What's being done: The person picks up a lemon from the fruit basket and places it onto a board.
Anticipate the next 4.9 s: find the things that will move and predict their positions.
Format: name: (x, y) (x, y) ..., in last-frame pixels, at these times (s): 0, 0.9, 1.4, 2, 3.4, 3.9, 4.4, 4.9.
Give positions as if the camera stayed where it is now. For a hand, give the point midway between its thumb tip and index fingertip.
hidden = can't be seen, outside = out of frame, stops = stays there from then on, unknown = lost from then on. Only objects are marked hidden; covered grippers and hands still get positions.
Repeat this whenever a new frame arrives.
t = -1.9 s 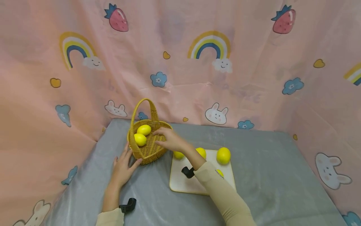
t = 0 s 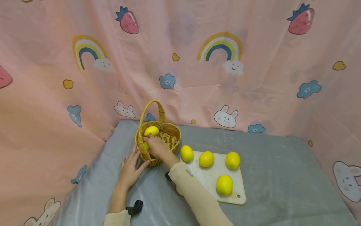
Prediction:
yellow lemon: (147, 146) (154, 138) (170, 129) (187, 136) (200, 177) (200, 180) stops
right hand: (150, 145) (155, 138) (170, 128) (187, 136) (200, 178) stops

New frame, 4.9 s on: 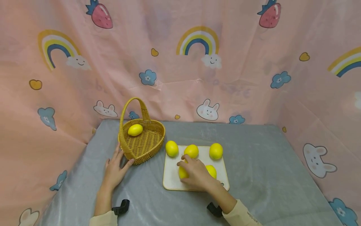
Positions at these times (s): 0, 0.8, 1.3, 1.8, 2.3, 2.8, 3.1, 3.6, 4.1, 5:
yellow lemon: (135, 130) (135, 130) (135, 130) (135, 130) (135, 130) (133, 130) (133, 130) (134, 130) (135, 129) (131, 136)
right hand: (184, 171) (168, 148) (156, 139) (150, 135) (146, 130) (140, 130) (137, 135) (140, 135) (135, 138) (135, 141)

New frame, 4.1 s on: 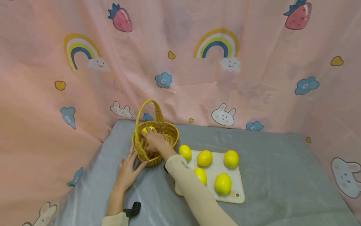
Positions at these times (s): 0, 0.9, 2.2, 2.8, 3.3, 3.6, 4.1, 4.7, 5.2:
yellow lemon: (148, 131) (144, 138) (148, 150) (165, 139) (192, 135) (209, 139) (222, 150) (236, 167) (239, 179)
right hand: (149, 140) (148, 143) (150, 152) (165, 139) (193, 136) (209, 140) (223, 151) (236, 166) (238, 177)

